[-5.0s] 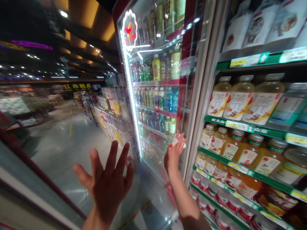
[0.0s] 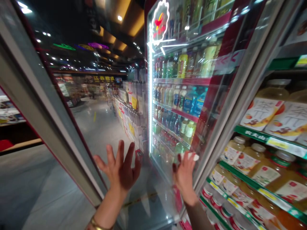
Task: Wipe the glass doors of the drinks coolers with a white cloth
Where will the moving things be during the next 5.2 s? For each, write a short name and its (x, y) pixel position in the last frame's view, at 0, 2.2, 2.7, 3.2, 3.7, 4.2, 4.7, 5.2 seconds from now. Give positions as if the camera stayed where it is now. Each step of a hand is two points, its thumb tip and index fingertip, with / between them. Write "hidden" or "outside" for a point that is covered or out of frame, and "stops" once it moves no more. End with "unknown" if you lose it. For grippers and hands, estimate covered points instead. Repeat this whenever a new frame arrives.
white cloth: (192, 157) hidden hidden hidden outside outside outside outside
red-framed glass cooler door: (137, 121) outside (306, 219) (279, 171) stops

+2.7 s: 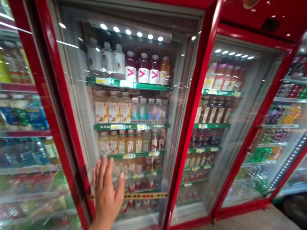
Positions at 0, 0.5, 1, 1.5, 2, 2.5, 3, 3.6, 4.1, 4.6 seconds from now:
white cloth: hidden hidden (164, 129) (164, 122) (154, 126) (139, 126) (127, 127) (125, 121) (113, 107) (98, 119)
red-framed glass cooler door: (130, 128) (128, 119) stops
left hand: (122, 173)/(113, 160) (120, 146)/(115, 136) (120, 139)/(118, 130) (129, 130)/(127, 118) (113, 136)/(107, 125) (109, 137)/(103, 126) (104, 138)/(95, 127) (101, 141)/(85, 132) (98, 143)/(82, 134) (105, 134)/(91, 123)

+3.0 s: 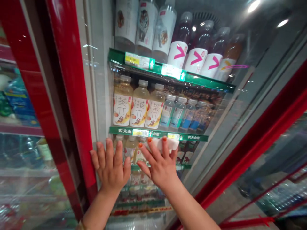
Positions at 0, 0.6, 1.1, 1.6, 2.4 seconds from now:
white cloth: (167, 144) (171, 136) (159, 112) (125, 127) (149, 126)
left hand: (128, 155)/(119, 142) (127, 165)/(103, 156) (123, 172)/(97, 160) (138, 159)/(117, 141) (169, 151)/(160, 126)
right hand: (145, 156)/(146, 140) (146, 149)/(141, 132) (125, 145)/(116, 122) (129, 163)/(116, 138) (181, 151)/(203, 139)

